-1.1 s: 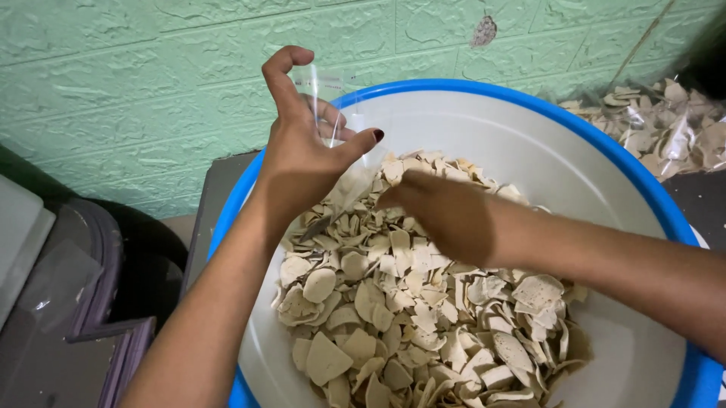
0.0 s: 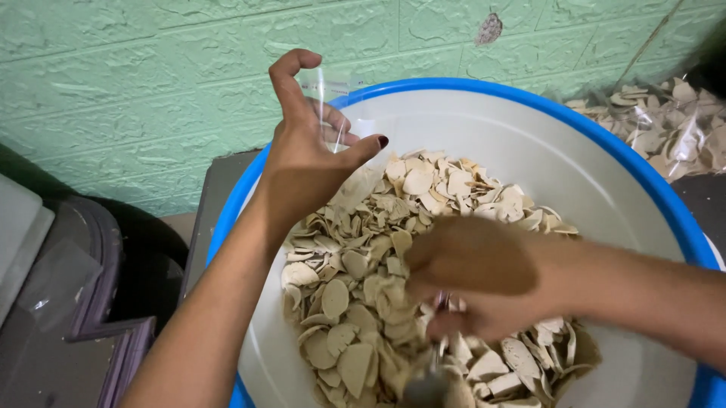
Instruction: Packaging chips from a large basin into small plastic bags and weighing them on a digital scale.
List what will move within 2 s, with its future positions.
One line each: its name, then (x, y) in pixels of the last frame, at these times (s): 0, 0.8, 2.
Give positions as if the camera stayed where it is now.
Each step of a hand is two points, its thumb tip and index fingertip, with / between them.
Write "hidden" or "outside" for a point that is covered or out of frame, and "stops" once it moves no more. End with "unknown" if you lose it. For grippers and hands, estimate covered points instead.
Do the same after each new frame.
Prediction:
small clear plastic bag: (345, 142) (363, 160) (368, 177)
metal spoon: (432, 360) (447, 207) (426, 230)
left hand: (377, 140)/(321, 66) (392, 188)/(365, 103) (395, 196)/(376, 149)
right hand: (425, 338)/(424, 311) (532, 185)/(491, 190) (448, 210)/(447, 217)

